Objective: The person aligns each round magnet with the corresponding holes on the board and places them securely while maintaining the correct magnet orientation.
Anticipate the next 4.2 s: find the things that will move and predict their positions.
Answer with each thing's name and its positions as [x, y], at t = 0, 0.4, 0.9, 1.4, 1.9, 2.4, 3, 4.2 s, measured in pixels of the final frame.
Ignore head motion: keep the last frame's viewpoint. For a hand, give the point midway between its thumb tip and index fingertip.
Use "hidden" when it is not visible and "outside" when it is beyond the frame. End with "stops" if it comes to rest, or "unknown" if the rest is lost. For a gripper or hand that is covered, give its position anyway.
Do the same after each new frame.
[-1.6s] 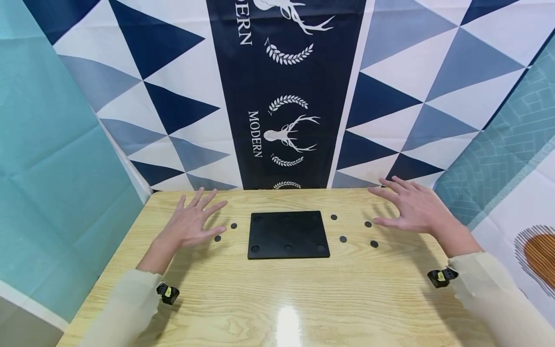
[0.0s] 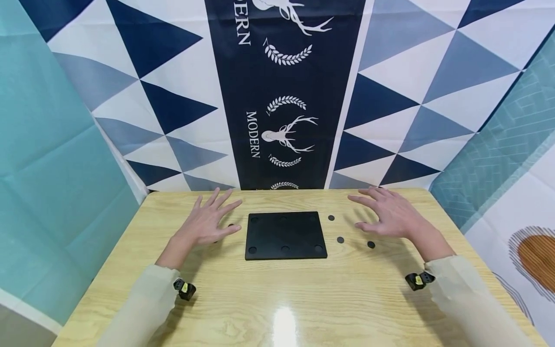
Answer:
right hand: [362, 210] [358, 211] [352, 211] [349, 217] [347, 219] [345, 226] [344, 230] [345, 238]

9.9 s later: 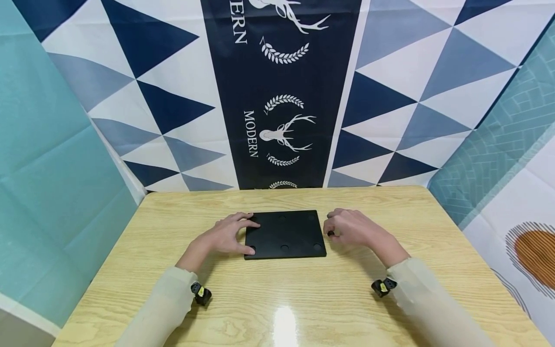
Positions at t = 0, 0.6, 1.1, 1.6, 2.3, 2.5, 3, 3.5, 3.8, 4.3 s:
round black magnet: [330, 233] [326, 235] [322, 236] stops
right hand: [341, 237] [335, 239] [330, 241] stops

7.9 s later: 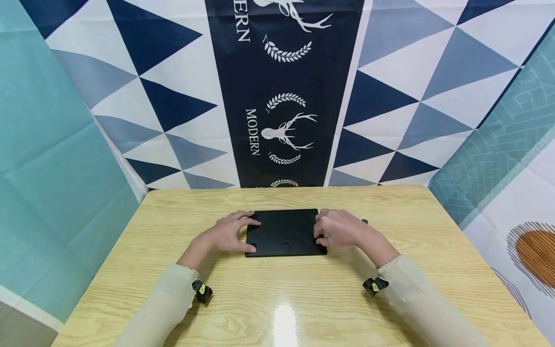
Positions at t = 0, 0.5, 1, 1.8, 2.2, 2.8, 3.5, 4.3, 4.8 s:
right hand: [328, 243] [330, 238] [336, 231] [336, 223] [337, 219] [336, 216] [336, 217] [337, 220] [337, 221]

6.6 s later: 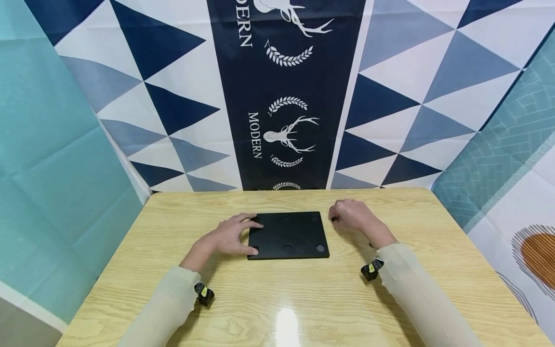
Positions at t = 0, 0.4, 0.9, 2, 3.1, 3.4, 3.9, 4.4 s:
round black magnet: [335, 219] [335, 218] [333, 215] [329, 216] [324, 216] [321, 215] stops
right hand: [350, 220] [349, 221] [346, 219] [340, 219] [331, 218] [329, 219] stops

